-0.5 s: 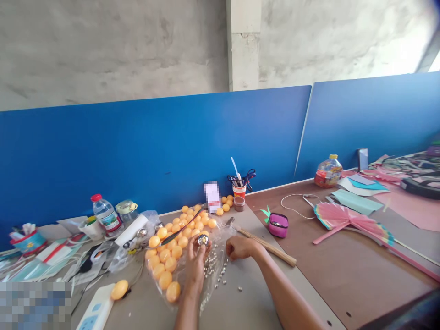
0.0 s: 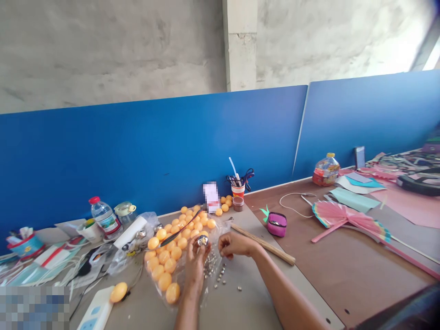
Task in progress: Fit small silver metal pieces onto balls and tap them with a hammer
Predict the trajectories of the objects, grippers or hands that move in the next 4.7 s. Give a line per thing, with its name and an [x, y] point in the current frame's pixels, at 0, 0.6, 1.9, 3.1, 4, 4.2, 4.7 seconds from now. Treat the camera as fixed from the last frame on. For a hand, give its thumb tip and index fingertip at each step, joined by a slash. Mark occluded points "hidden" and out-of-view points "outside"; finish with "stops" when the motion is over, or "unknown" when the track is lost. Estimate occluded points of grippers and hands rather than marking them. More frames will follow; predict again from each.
left hand: [203, 242]/[199, 236] [210, 246]/[206, 237] [213, 249]/[210, 240] [206, 244]/[199, 238] [207, 244]/[199, 238] [208, 245]/[202, 238] [212, 246]/[205, 238]
right hand: [222, 256]/[222, 253] [214, 244]/[215, 244] [217, 246]/[218, 245] [230, 265]/[226, 266] [217, 248]/[218, 246] [215, 239]/[214, 239] [214, 235]/[217, 236]

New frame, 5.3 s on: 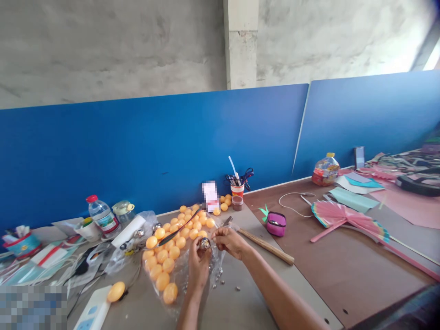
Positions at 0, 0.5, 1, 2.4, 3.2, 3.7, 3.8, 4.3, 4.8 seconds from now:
left hand: [211, 246]/[203, 238] [210, 248]/[204, 238] [210, 250]/[205, 239] [208, 251]/[206, 240] [197, 242]/[196, 238] [199, 241]/[196, 239] [198, 241]/[195, 238] [198, 242]/[193, 235] [202, 242]/[195, 236]
right hand: [211, 240]/[214, 240] [210, 246]/[210, 245] [210, 245]/[212, 245] [211, 246]/[214, 243] [213, 238]/[218, 241] [229, 263]/[230, 263] [230, 266]/[232, 267] [228, 272]/[222, 272] [228, 269]/[222, 274]

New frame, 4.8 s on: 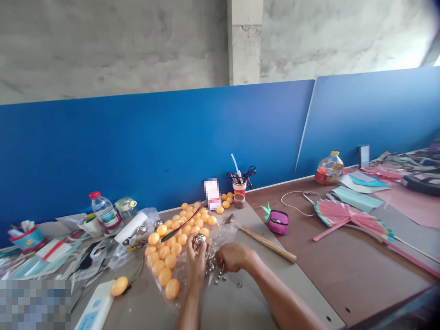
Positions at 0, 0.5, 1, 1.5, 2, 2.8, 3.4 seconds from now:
left hand: [205, 239]/[197, 233] [207, 241]/[200, 234] [209, 244]/[204, 235] stops
right hand: [230, 266]/[224, 271] [218, 247]/[216, 245] [213, 237]/[211, 233] [212, 242]/[210, 242] [212, 243]/[212, 242] [210, 240]/[214, 242] [210, 241]/[213, 238]

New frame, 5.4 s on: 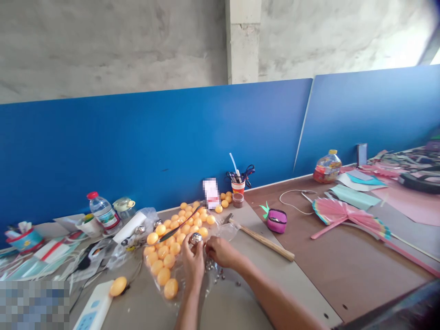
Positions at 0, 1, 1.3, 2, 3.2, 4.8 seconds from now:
silver-studded ball: [195, 239] [203, 240] [204, 240] [207, 242] [197, 242] hidden
wooden-handled hammer: [258, 237] [258, 237] [258, 237] [258, 237] [258, 237] [213, 237]
left hand: [200, 239]/[193, 233] [207, 243]/[202, 234] [208, 244]/[204, 235] [208, 247]/[207, 236] [195, 241]/[194, 236] unknown
right hand: [212, 254]/[208, 257] [210, 241]/[210, 240] [211, 242]/[210, 242] [212, 244]/[214, 241] [225, 216]/[229, 219] [222, 241]/[228, 249]

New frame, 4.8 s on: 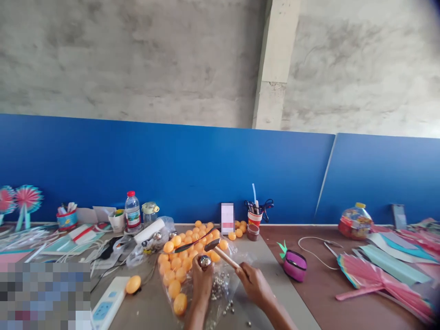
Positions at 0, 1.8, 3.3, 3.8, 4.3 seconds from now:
right hand: [237, 267]/[242, 278] [242, 271]/[246, 285] stops

